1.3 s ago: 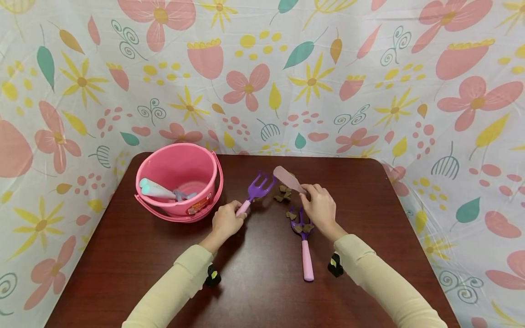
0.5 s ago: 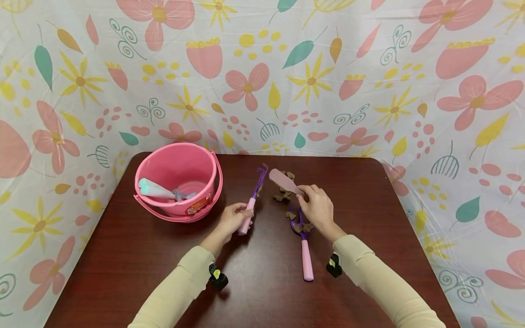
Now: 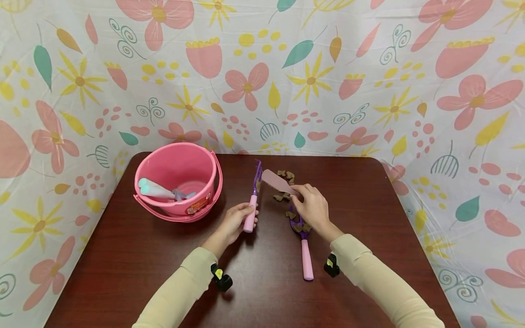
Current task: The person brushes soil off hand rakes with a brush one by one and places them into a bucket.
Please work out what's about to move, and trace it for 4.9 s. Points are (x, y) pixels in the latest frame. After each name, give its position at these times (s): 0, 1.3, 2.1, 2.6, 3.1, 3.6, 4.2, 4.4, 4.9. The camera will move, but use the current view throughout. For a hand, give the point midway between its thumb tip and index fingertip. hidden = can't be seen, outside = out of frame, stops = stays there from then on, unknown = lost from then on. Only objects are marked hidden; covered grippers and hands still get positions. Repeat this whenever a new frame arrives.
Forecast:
pale pink brush: (281, 184) (267, 191) (279, 190) (280, 187) (265, 190) (273, 186) (284, 178) (289, 177) (294, 178)
right hand: (300, 191) (288, 195) (299, 195) (300, 193) (286, 196) (292, 193) (302, 185) (307, 184) (313, 186)

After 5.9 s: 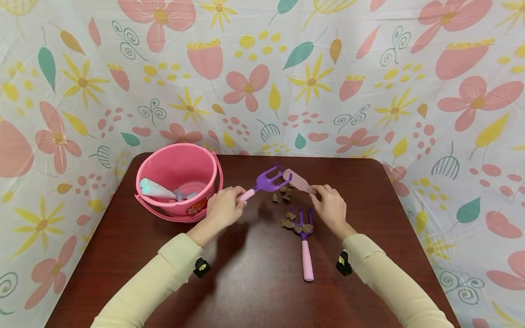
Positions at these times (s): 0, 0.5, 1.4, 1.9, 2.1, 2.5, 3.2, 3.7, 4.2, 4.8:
purple hand rake with pink handle: (255, 190) (244, 180) (197, 164) (175, 164) (170, 166) (170, 171) (181, 181) (182, 188) (183, 190) (179, 193)
left hand: (254, 198) (239, 185) (191, 168) (169, 166) (165, 167) (165, 172) (176, 182) (181, 189) stops

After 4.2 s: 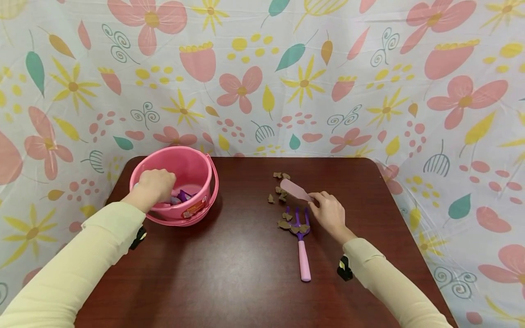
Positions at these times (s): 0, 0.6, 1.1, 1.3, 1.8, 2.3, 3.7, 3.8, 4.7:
purple hand rake with pink handle: (176, 193) (172, 196) (165, 201) stops
left hand: (178, 193) (177, 192) (189, 182) (202, 184) (234, 197) (260, 215) (307, 247) (309, 251) (307, 257)

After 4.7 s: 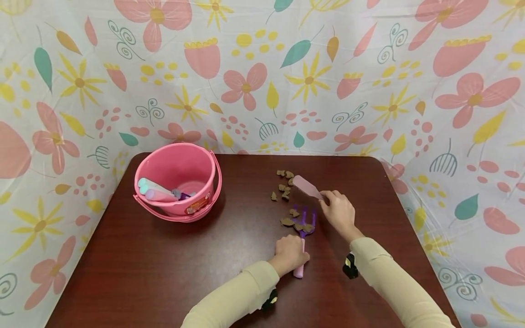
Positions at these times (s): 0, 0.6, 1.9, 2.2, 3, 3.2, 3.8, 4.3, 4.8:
purple hand rake with pink handle: (302, 241) (297, 236) (280, 215) (272, 211) (257, 209) stops
pale pink brush: (309, 189) (309, 189) (305, 187) (302, 188) (281, 195) (275, 197) (262, 199) (263, 199) (268, 199)
left hand: (310, 255) (299, 241) (278, 224) (269, 220) (254, 218) stops
right hand: (329, 196) (329, 197) (326, 195) (323, 195) (302, 202) (295, 204) (284, 204) (286, 204) (290, 204)

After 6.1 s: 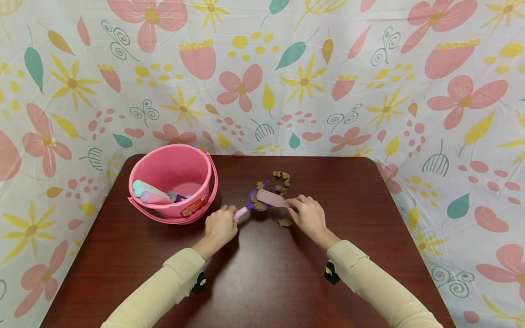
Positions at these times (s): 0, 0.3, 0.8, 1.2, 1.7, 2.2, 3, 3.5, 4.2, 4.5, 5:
pale pink brush: (275, 200) (275, 197) (266, 196) (267, 196) (269, 199) (272, 200) (272, 191) (269, 192) (272, 196) (273, 196) (269, 190)

